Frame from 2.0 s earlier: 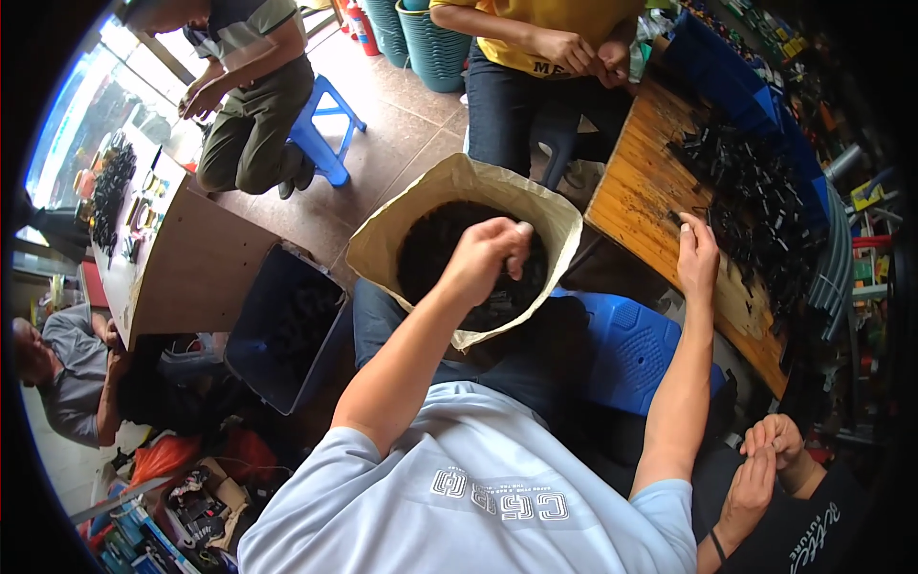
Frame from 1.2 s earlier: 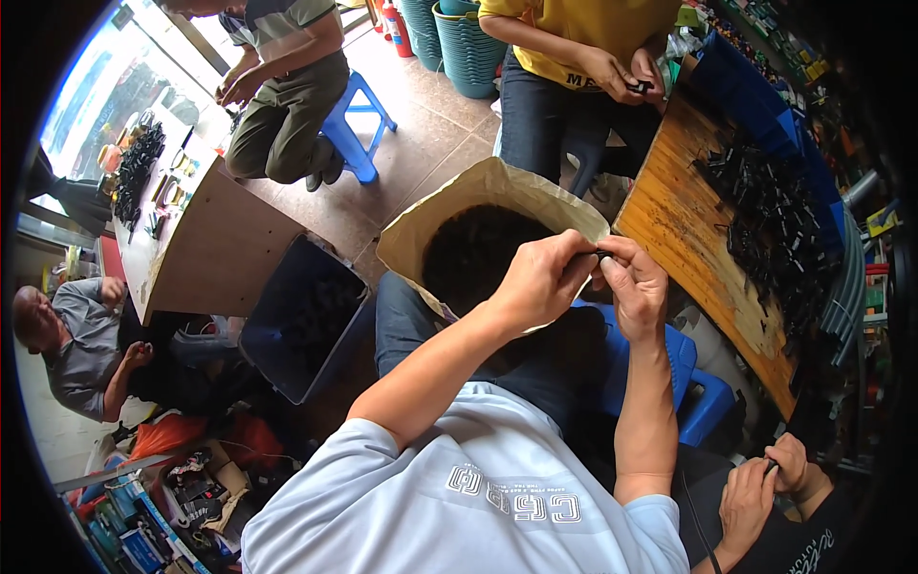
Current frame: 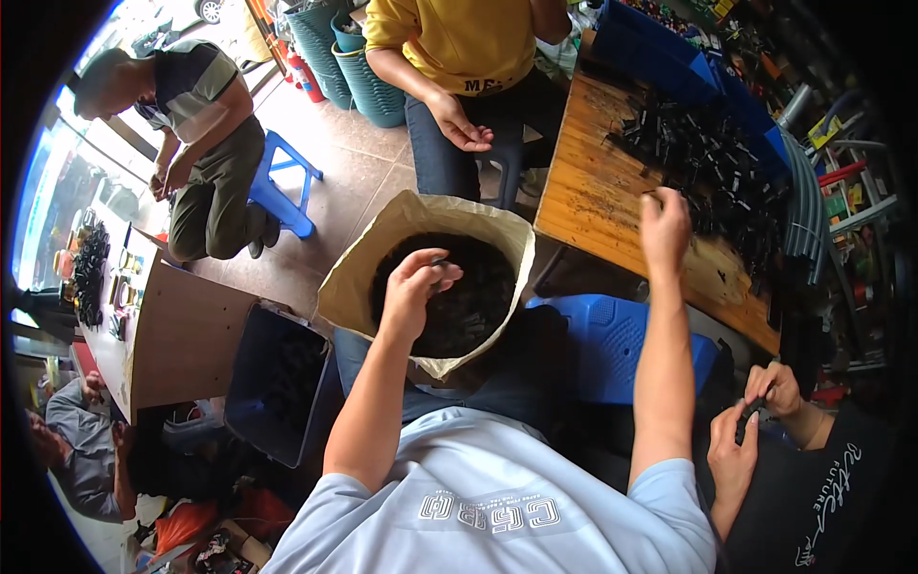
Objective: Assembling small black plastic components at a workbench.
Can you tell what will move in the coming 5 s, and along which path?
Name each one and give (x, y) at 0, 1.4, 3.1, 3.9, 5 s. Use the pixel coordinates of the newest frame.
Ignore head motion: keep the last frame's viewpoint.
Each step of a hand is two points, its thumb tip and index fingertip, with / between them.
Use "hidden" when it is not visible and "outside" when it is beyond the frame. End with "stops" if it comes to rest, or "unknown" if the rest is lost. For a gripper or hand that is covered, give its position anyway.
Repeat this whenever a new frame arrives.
small black plastic component: (653, 198) (529, 275) (441, 289) (450, 298) hidden
small black plastic component: hidden hidden hidden (630, 218) (500, 268)
left hand: (439, 267)/(448, 255) (520, 283)/(517, 281) (436, 258)/(448, 264) (457, 264)/(460, 264) (494, 272)/(500, 264)
right hand: (640, 202)/(651, 196) (537, 277)/(527, 269) (669, 198)/(669, 192) (634, 217)/(636, 216) (508, 272)/(502, 268)

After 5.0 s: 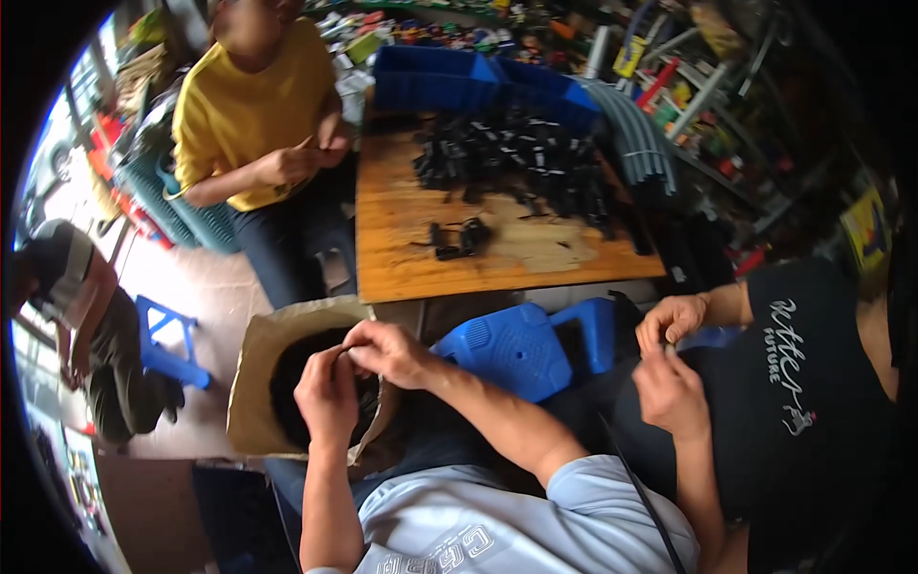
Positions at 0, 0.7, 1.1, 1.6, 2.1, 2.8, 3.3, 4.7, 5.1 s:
small black plastic component: (344, 352) (327, 377) (348, 373) hidden hidden hidden hidden hidden hidden
small black plastic component: hidden hidden hidden (441, 240) (414, 277) (367, 348) (364, 356) (331, 361) hidden
small black plastic component: hidden hidden hidden hidden (405, 248) (405, 248) (405, 248) (392, 263) (340, 350)
left hand: (340, 358)/(341, 350) (318, 367)/(322, 350) (356, 389)/(347, 370) (305, 359)/(311, 376) (366, 339)/(367, 329) (368, 355)/(363, 350) (351, 359)/(362, 354) (320, 337)/(324, 338) (356, 354)/(357, 350)
right hand: (353, 352)/(347, 351) (343, 381)/(345, 374) (358, 379)/(357, 375) (446, 244)/(433, 228) (433, 222)/(439, 224) (378, 345)/(368, 339) (372, 355)/(368, 351) (423, 271)/(421, 269) (357, 342)/(360, 338)

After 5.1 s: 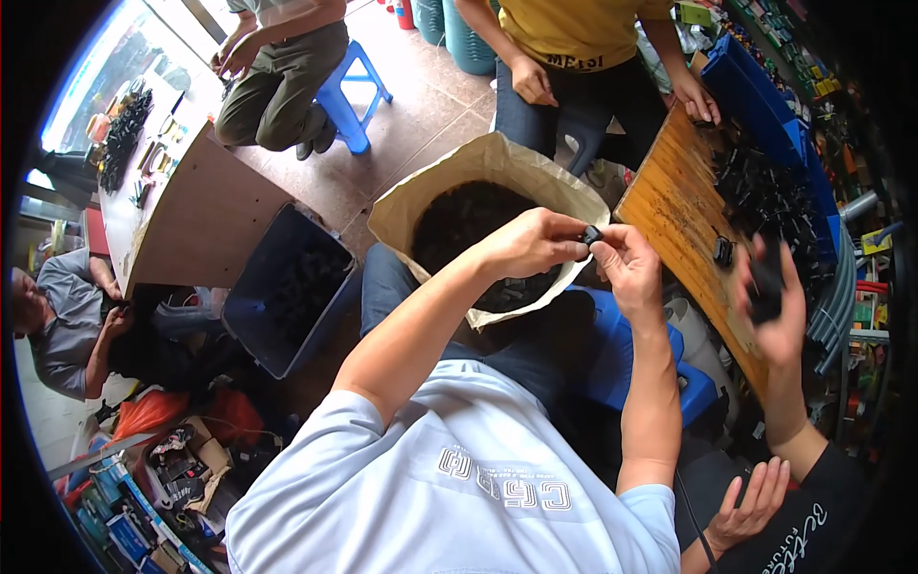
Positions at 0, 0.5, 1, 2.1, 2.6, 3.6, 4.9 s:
small black plastic component: (590, 235) (570, 244) (571, 241) (497, 218) hidden hidden hidden
small black plastic component: hidden hidden (725, 260) (726, 259) (610, 240) (596, 246) hidden
left hand: (588, 250)/(584, 246) (559, 256)/(561, 241) (567, 237)/(573, 247) (500, 191)/(506, 196) (603, 252)/(602, 238) (571, 260)/(571, 253) (523, 243)/(527, 241)
right hand: (596, 241)/(598, 240) (574, 253)/(570, 257) (578, 250)/(582, 233) (721, 255)/(731, 249) (623, 247)/(618, 232) (588, 260)/(582, 257) (754, 257)/(755, 247)

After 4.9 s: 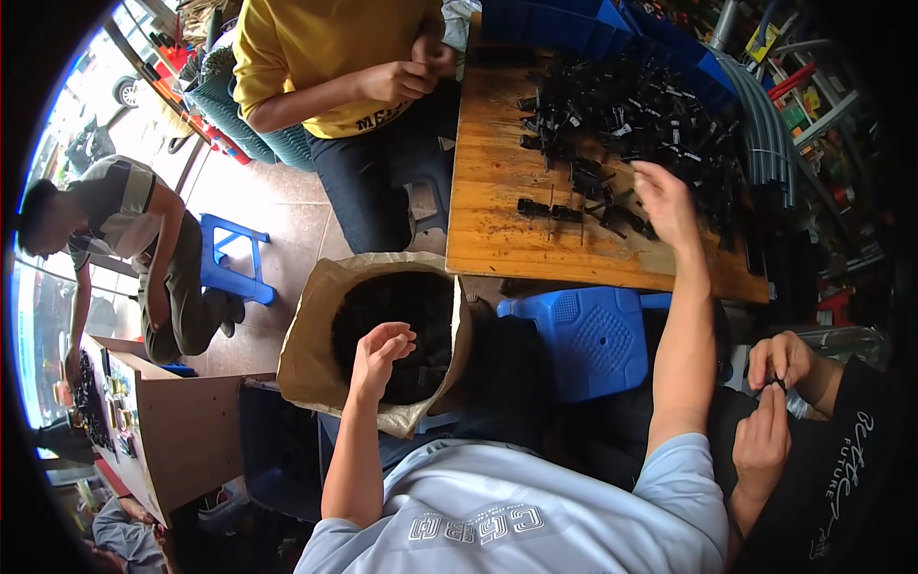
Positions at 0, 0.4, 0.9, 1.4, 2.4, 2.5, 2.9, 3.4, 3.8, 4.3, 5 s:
small black plastic component: hidden (618, 232) (580, 292) (470, 337) (436, 341) (440, 346) (435, 343) hidden hidden hidden hidden
small black plastic component: (565, 214) (565, 214) (565, 214) (565, 214) (565, 214) (565, 214) (565, 214) (533, 288) (450, 345) stops
left hand: (402, 336)/(409, 327) (407, 338)/(414, 330) (520, 348)/(513, 319) (478, 357)/(473, 333) (430, 358)/(438, 329) (443, 363)/(446, 337) (445, 358)/(439, 338) (448, 347)/(450, 337) (458, 363)/(446, 340) (444, 349)/(440, 348) (425, 343)/(438, 334)
right hand: (636, 180)/(632, 168) (621, 244)/(621, 239) (601, 305)/(598, 299) (487, 340)/(480, 326) (449, 348)/(448, 342) (452, 352)/(449, 350) (506, 287)/(510, 283) (542, 280)/(542, 273) (456, 326)/(460, 334) (453, 335)/(451, 336) (455, 344)/(452, 335)

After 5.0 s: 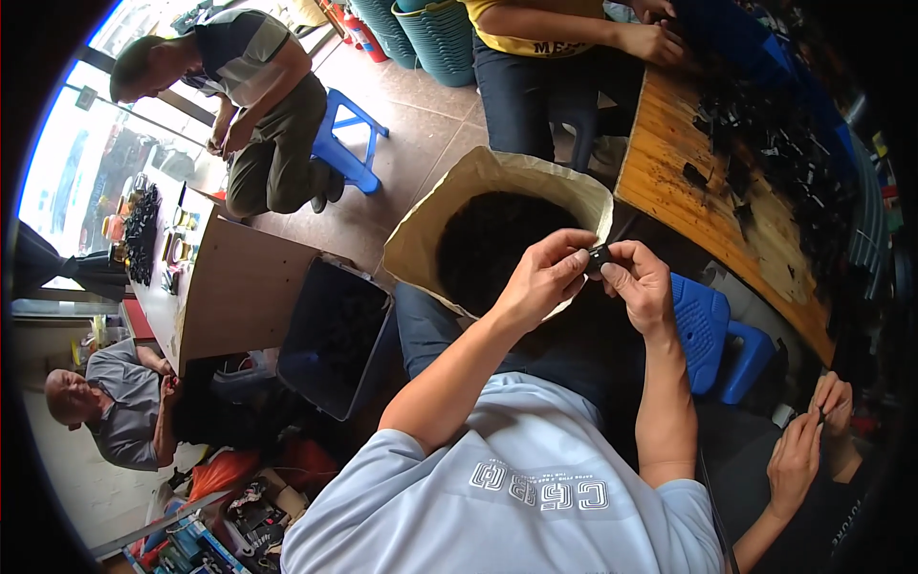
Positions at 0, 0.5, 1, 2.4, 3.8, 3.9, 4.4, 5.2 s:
small black plastic component: (597, 258) (603, 268) (534, 252) hidden hidden hidden hidden hidden
small black plastic component: (694, 175) (694, 175) hidden (583, 254) hidden hidden hidden hidden
small black plastic component: hidden hidden hidden hidden (733, 187) (727, 195) (638, 253) hidden
left hand: (583, 249)/(594, 248) (607, 281)/(613, 265) (542, 228)/(547, 223) (586, 255)/(580, 253) (507, 247)/(514, 229) (512, 256)/(518, 240) (626, 274)/(626, 232) (607, 258)/(597, 258)
right hand: (606, 263)/(603, 255) (614, 274)/(608, 273) (688, 161)/(686, 140) (594, 250)/(588, 250) (733, 196)/(741, 182) (734, 204)/(740, 192) (666, 226)/(656, 233) (623, 252)/(614, 244)

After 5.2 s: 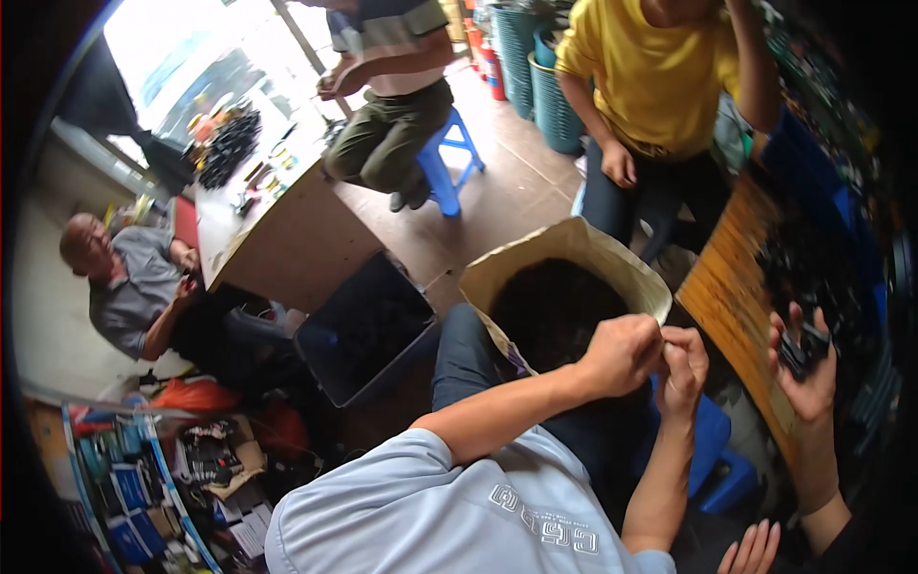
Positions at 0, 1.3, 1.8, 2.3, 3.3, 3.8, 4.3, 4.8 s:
small black plastic component: hidden (767, 318) (676, 325) (659, 332) (645, 341) (644, 337) (591, 317) hidden
small black plastic component: hidden hidden hidden hidden hidden hidden (756, 311) (709, 344)
left hand: (657, 345)/(650, 342) (605, 301)/(608, 302) (669, 349)/(671, 313) (657, 344)/(656, 327) (641, 347)/(645, 336) (635, 346)/(642, 330) (602, 292)/(606, 302) (669, 358)/(674, 333)
right hand: (670, 345)/(665, 336) (765, 322)/(772, 316) (699, 314)/(690, 316) (678, 331)/(664, 319) (648, 349)/(646, 348) (665, 344)/(662, 339) (761, 323)/(765, 311) (734, 335)/(727, 337)

